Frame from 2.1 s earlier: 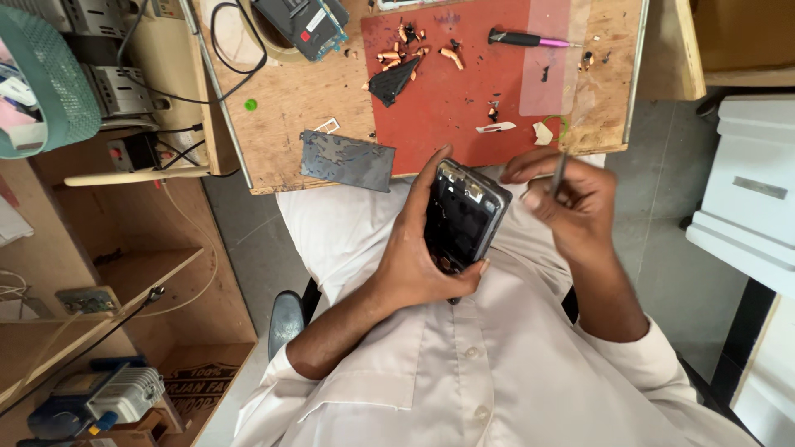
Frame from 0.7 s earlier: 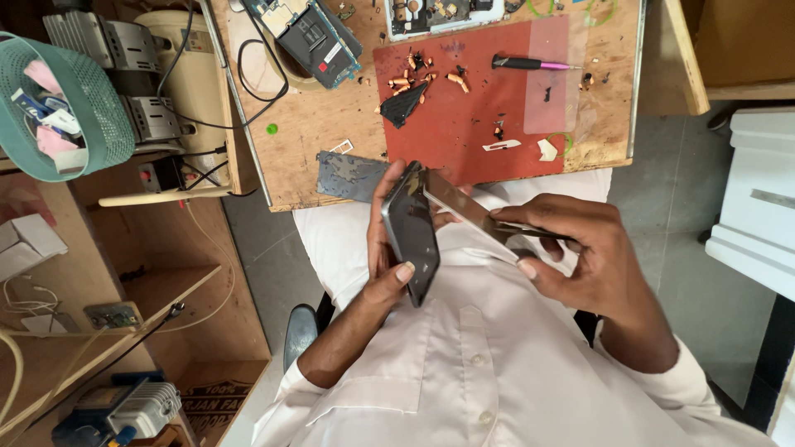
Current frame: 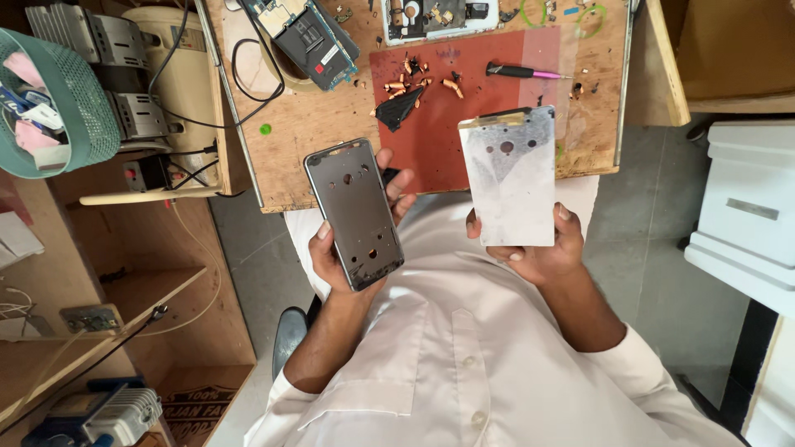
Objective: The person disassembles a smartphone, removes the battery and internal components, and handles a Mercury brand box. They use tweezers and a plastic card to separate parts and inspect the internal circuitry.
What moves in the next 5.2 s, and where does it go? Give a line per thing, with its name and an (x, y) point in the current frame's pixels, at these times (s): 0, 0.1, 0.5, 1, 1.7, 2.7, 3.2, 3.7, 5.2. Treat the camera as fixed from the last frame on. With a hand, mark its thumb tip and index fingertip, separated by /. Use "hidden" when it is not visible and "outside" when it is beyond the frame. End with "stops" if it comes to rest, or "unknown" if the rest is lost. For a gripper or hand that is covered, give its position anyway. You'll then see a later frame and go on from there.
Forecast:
grey smartphone frame: (354, 214) (352, 217) (340, 221) (372, 272) (258, 249) (237, 224) (202, 250) (218, 260) (284, 287)
white display backlight sheet: (512, 180) (517, 182) (522, 196) (490, 219) (317, 189) (240, 155) (240, 176) (240, 176) (340, 116)
black display panel: (390, 179) (390, 179) (390, 179) (390, 179) (390, 179) (390, 179) (344, 173) (351, 163) (400, 63)
metal tweezers: hidden hidden hidden hidden (520, 198) (416, 201) (364, 201) (383, 155) (449, 135)
left hand: (325, 223)/(355, 155) (320, 226)/(355, 156) (308, 236)/(346, 160) (329, 329)/(419, 204) (293, 280)/(276, 182) (282, 238)/(212, 174) (180, 264)/(185, 217) (198, 263)/(210, 227) (266, 301)/(313, 214)
right hand: (566, 205)/(491, 193) (569, 207)/(490, 198) (561, 224)/(493, 178) (534, 247)/(482, 220) (538, 197)/(519, 203) (418, 227)/(412, 203) (384, 206)/(374, 182) (390, 161)/(392, 154) (397, 123)/(405, 101)

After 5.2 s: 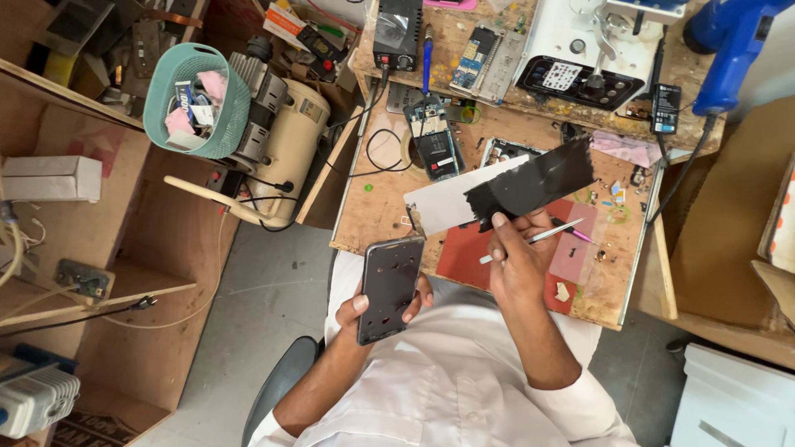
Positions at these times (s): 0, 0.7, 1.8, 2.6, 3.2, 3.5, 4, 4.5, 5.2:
grey smartphone frame: (389, 291) (414, 234) (390, 236) stops
white display backlight sheet: (452, 199) (502, 209) (428, 213) hidden hidden (445, 240) (461, 244) (467, 248) (471, 251)
black display panel: (532, 183) (605, 183) (498, 218) (455, 212) (458, 229) (457, 225) (499, 214) hidden hidden
metal tweezers: (534, 238) (606, 247) (551, 257) (501, 242) (497, 248) (492, 264) (508, 254) (511, 258) (514, 265)
left hand: (362, 298)/(416, 252) (401, 254)/(413, 202) (416, 212)/(451, 197) (415, 208)/(474, 200) (424, 227)/(479, 216) (443, 226)/(461, 213) (453, 246)/(454, 238) (456, 248)/(457, 240) (458, 248)/(459, 243)
right hand: (500, 217)/(511, 206) (557, 222)/(583, 205) (512, 254)/(521, 237) (467, 249)/(483, 246) (464, 261)/(475, 244) (457, 271)/(472, 248) (484, 261)/(489, 258) (486, 265)/(488, 263) (488, 269)/(491, 267)

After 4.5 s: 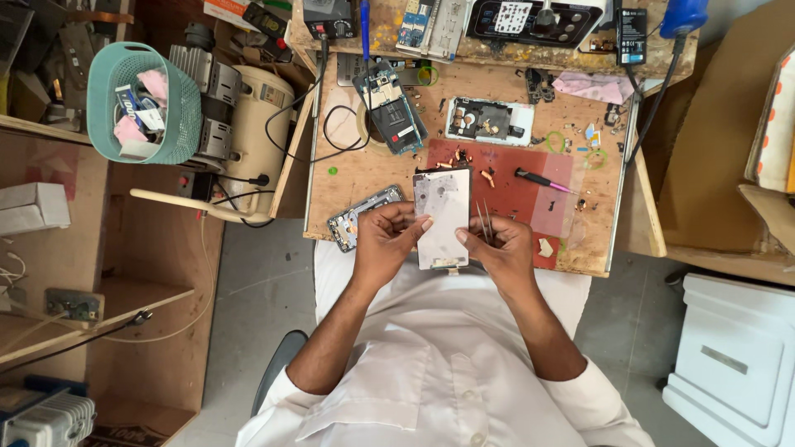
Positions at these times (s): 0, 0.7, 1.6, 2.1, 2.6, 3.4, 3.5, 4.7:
white display backlight sheet: (442, 219) (446, 221) (446, 219) (445, 224) (421, 232) (414, 267) (415, 273) (418, 251)
metal tweezers: (486, 223) (488, 229) (488, 225) (491, 226) (508, 210) (470, 216) (477, 220) hidden
left hand: (428, 222)/(429, 214) (429, 222)/(430, 217) (429, 221)/(430, 216) (431, 229)/(431, 219) (410, 236)/(409, 234) (401, 273)/(400, 266) (400, 279)/(399, 272) (395, 284)/(384, 242)
right hand: (461, 235)/(464, 232) (464, 238)/(467, 235) (465, 235)/(465, 231) (466, 234)/(468, 232) (509, 222)/(511, 199) (450, 251)/(446, 223) (449, 250)/(444, 235) (443, 244)/(439, 229)

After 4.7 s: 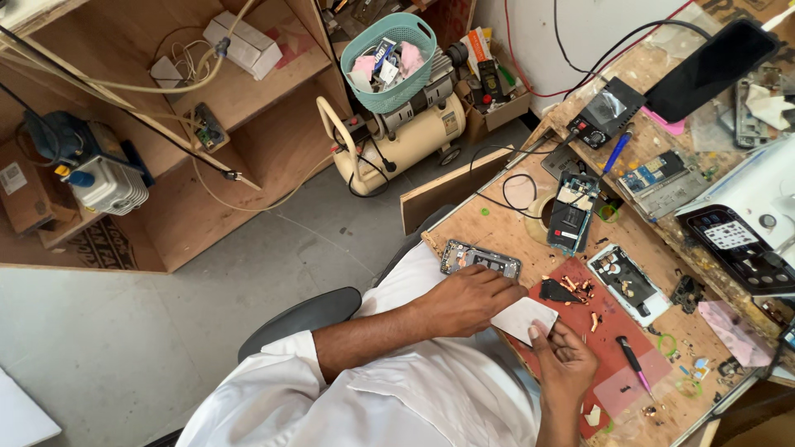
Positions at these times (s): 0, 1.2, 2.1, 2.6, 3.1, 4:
white display backlight sheet: (522, 318) (523, 278) (522, 293) hidden hidden (482, 262)
orange and white Mercury package: hidden hidden hidden hidden outside (436, 275)
left hand: (487, 323)/(521, 290) (416, 172)/(401, 164) unknown
right hand: (535, 331)/(540, 318) (548, 291)/(553, 282) (540, 299)/(547, 298) unknown

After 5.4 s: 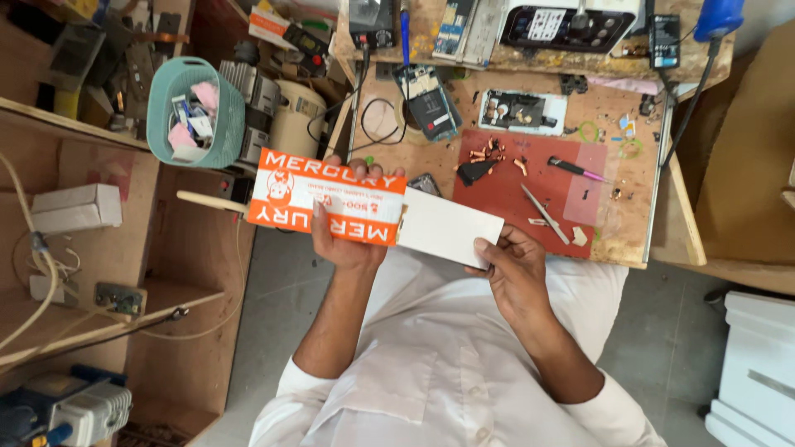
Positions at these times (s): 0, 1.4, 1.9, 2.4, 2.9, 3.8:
white display backlight sheet: (447, 227) (448, 245) (458, 244) (441, 259) (446, 262) hidden
orange and white Mercury package: (327, 197) (349, 210) (377, 226) (374, 230) (381, 234) (429, 216)
left hand: (312, 206)/(338, 158) (324, 214)/(366, 180) (371, 227)/(393, 189) (367, 233)/(387, 192) (373, 237)/(394, 197) (427, 220)/(428, 205)
right hand: (484, 246)/(482, 236) (491, 244)/(488, 235) (467, 249)/(454, 236) (454, 266)/(451, 265) (454, 266)/(453, 263) (487, 252)/(498, 215)

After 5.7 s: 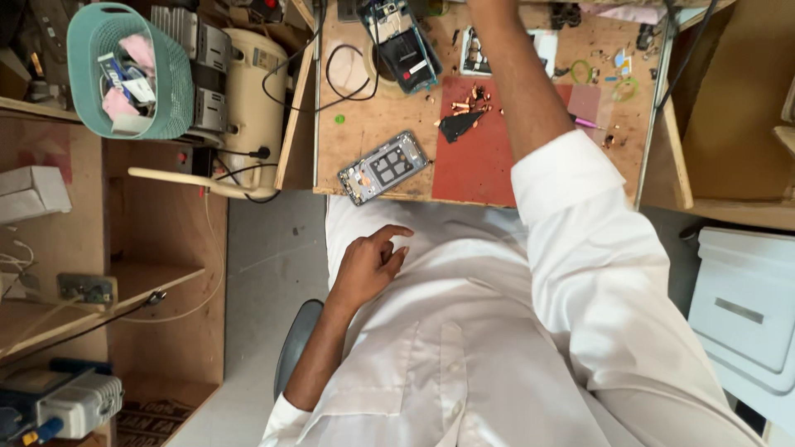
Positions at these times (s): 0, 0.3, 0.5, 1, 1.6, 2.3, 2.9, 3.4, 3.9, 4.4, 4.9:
grey smartphone frame: (384, 168) (384, 168) (384, 168) (384, 168) (384, 168) (384, 168) (384, 168) (384, 168) (479, 181) (489, 156) (482, 136)
small metal phone part: hidden hidden hidden hidden (512, 310) (581, 320) (708, 339) (627, 74) (646, 35) (592, 59) (589, 65)
left hand: (401, 254)/(406, 237) (414, 250)/(417, 230) (450, 237)/(457, 216) (466, 267)/(476, 244) (337, 324)/(345, 303) unknown

